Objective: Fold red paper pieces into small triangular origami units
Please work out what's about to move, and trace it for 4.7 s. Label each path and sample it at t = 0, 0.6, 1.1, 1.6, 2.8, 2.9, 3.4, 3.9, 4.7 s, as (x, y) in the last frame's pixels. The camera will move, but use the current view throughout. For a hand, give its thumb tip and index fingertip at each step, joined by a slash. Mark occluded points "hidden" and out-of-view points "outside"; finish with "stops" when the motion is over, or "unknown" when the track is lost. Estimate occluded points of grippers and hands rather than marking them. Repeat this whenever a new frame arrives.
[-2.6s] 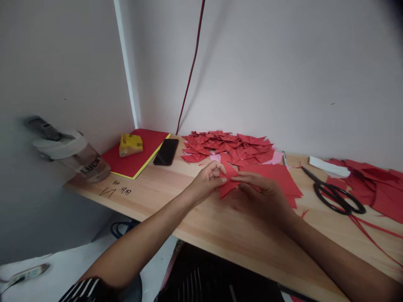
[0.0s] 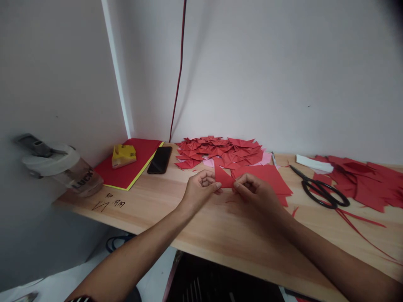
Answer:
red paper triangle: (224, 178) (223, 180) (223, 179) (228, 184) (227, 183) (226, 183) (224, 180) (223, 178) (232, 192)
left hand: (224, 184)/(217, 179) (222, 186)/(221, 183) (222, 184)/(219, 184) (228, 191)/(227, 190) (229, 191)/(221, 200) (228, 190)/(220, 199) (225, 186)/(218, 196) (225, 184)/(221, 192) (231, 198)/(224, 204)
right hand: (234, 183)/(238, 190) (233, 184)/(237, 189) (233, 185)/(236, 190) (229, 192)/(233, 201) (230, 190)/(233, 200) (230, 190)/(238, 200) (231, 188)/(238, 199) (237, 180)/(235, 194) (234, 188)/(226, 189)

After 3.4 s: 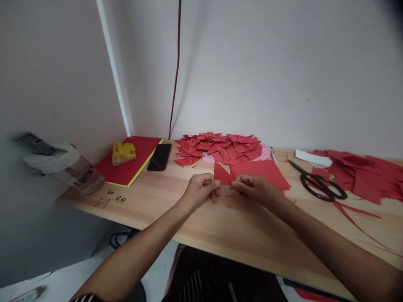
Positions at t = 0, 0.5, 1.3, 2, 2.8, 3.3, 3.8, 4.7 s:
red paper triangle: (223, 175) (222, 173) (231, 187) (234, 200) (225, 203) (225, 206) (224, 195) (228, 195)
left hand: (224, 181)/(217, 191) (223, 179)/(220, 187) (230, 193)/(223, 199) (228, 195)/(223, 203) (226, 192)/(229, 196) (229, 194)/(227, 200) (227, 184)/(222, 190) (228, 189)/(223, 196)
right hand: (230, 183)/(237, 194) (236, 175)/(233, 189) (233, 183)/(225, 184) (230, 184)/(232, 188) (229, 188)/(236, 196) (229, 192)/(237, 200) (231, 184)/(242, 196) (232, 183)/(243, 194)

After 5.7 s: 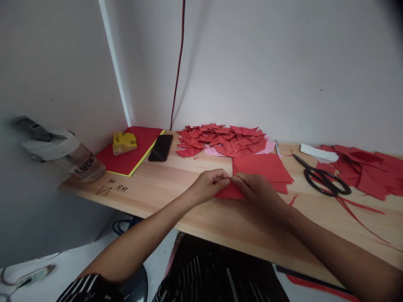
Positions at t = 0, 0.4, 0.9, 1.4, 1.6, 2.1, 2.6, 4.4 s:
red paper triangle: (230, 191) (227, 194) (225, 186) (224, 184) (221, 184) (225, 191) (222, 184) (231, 193)
left hand: (232, 182)/(229, 186) (230, 179)/(225, 187) (223, 173)/(220, 181) (222, 171)/(219, 179) (222, 172)/(217, 179) (226, 177)/(223, 185) (221, 172)/(216, 180) (230, 185)/(223, 191)
right hand: (232, 178)/(245, 190) (228, 180)/(240, 192) (229, 180)/(242, 194) (228, 180)/(244, 193) (229, 181)/(242, 195) (227, 182)/(237, 194) (227, 181)/(238, 197) unknown

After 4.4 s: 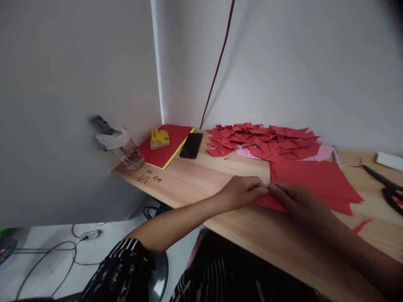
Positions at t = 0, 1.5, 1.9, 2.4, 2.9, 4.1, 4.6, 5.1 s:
red paper triangle: (269, 200) (251, 165) (250, 159) (252, 157) (249, 169) (239, 176) (240, 172) (245, 171)
left hand: (269, 191)/(260, 196) (243, 160)/(230, 167) (242, 155)/(235, 163) (243, 155)/(239, 162) (241, 161)/(245, 159) (236, 169)/(238, 174) (234, 170)/(237, 175) (240, 175)/(234, 181)

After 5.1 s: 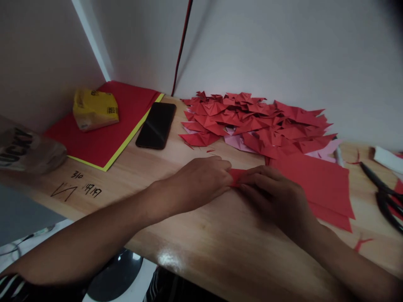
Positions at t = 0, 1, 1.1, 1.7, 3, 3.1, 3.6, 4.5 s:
red paper triangle: (237, 176) (235, 176) (236, 176) (236, 176) (240, 176) (245, 176) (238, 175) (238, 175)
left hand: (231, 185)/(220, 191) (225, 172)/(220, 178) (224, 171)/(220, 178) (223, 172)/(221, 177) (224, 175)/(224, 177) (227, 180)/(228, 182) (228, 196)/(226, 193) (228, 194)/(231, 188)
right hand: (245, 185)/(241, 189) (242, 177)/(247, 185) (242, 177)/(247, 184) (242, 175)/(247, 183) (256, 204)/(236, 189) (256, 203)/(237, 193) (259, 202)/(240, 193) (251, 202)/(237, 189)

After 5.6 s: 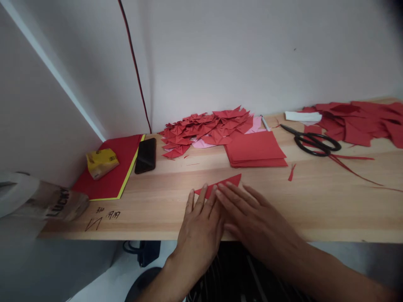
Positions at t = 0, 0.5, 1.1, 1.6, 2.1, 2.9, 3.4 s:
red paper triangle: (218, 185) (220, 188) (219, 188) (220, 184) (218, 191) (224, 189) (226, 190)
left hand: (222, 218)/(224, 195) (212, 218)/(220, 199) (211, 218)/(220, 200) (211, 218)/(218, 197) (215, 209)/(215, 190) (220, 196)/(223, 199) (225, 204)/(229, 203)
right hand: (228, 215)/(220, 194) (236, 207)/(232, 187) (227, 212)/(224, 190) (214, 217)/(212, 192) (231, 199)/(225, 182) (235, 192)/(235, 198) (237, 200)/(237, 205)

